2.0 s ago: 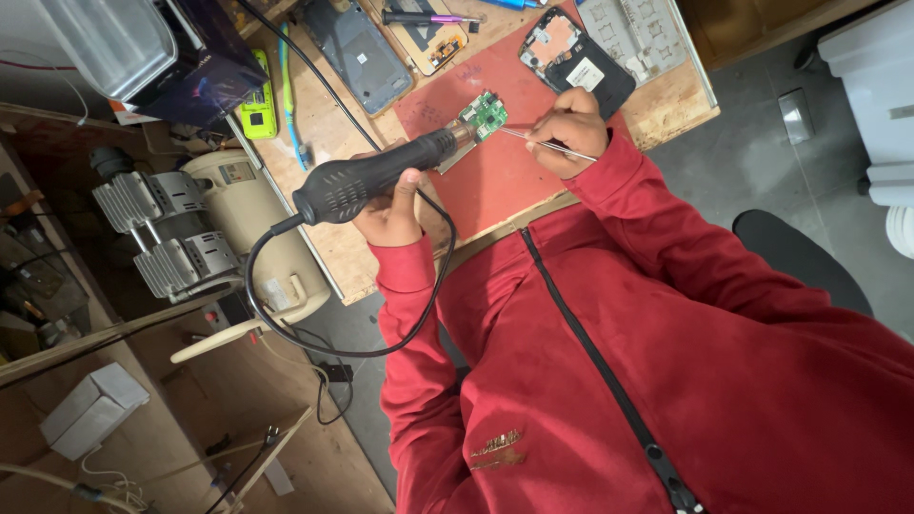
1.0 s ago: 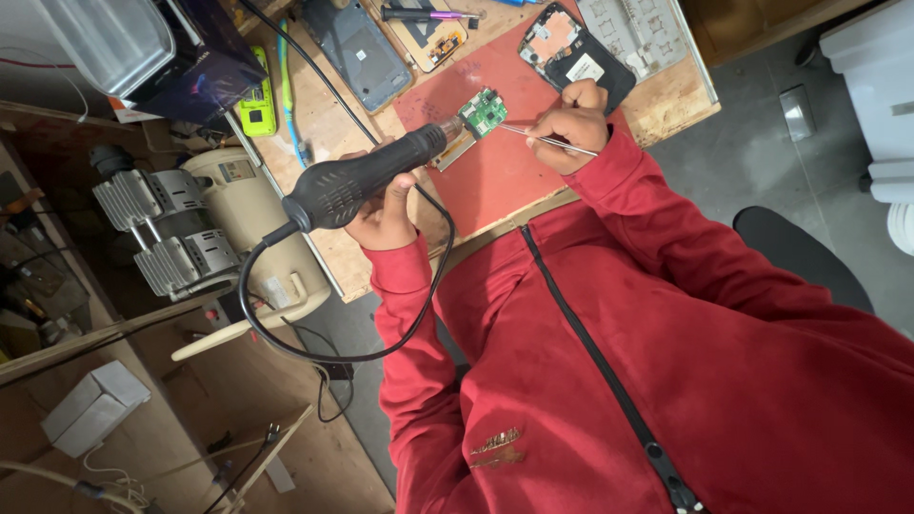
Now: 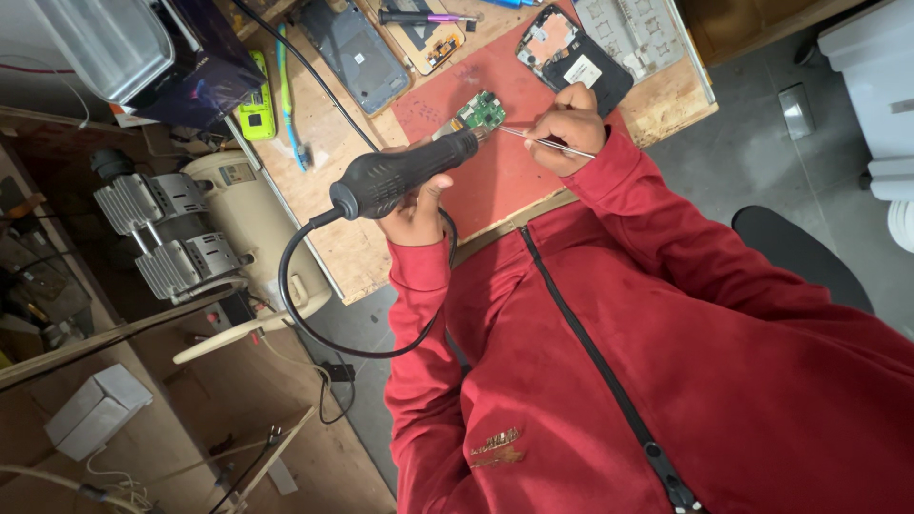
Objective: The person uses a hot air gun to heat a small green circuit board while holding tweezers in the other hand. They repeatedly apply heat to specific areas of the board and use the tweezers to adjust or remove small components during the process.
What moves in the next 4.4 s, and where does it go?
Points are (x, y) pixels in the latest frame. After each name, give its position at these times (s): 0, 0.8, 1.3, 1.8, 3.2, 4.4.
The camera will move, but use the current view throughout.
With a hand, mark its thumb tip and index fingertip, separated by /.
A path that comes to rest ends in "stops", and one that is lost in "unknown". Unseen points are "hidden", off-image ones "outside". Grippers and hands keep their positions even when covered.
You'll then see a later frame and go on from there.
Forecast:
black hot air gun: (406, 170) (398, 171) (383, 174) (379, 174) (381, 173) (393, 172)
left hand: (448, 174)/(415, 153) (437, 174)/(396, 154) (423, 172)/(387, 154) (417, 174)/(386, 157) (419, 173)/(383, 158) (431, 179)/(393, 156)

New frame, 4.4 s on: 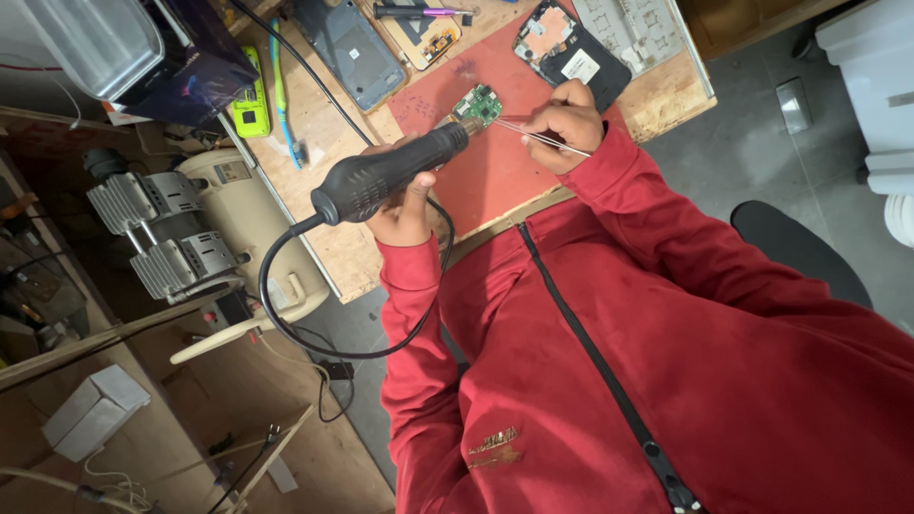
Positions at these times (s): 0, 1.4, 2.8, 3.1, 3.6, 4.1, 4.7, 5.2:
left hand: (429, 175)/(391, 152) (428, 177)/(383, 151) (435, 177)/(418, 165) (430, 175)/(402, 158) (423, 173)/(394, 152) (440, 176)/(422, 163) (434, 172)/(396, 151) (430, 169)/(394, 147)

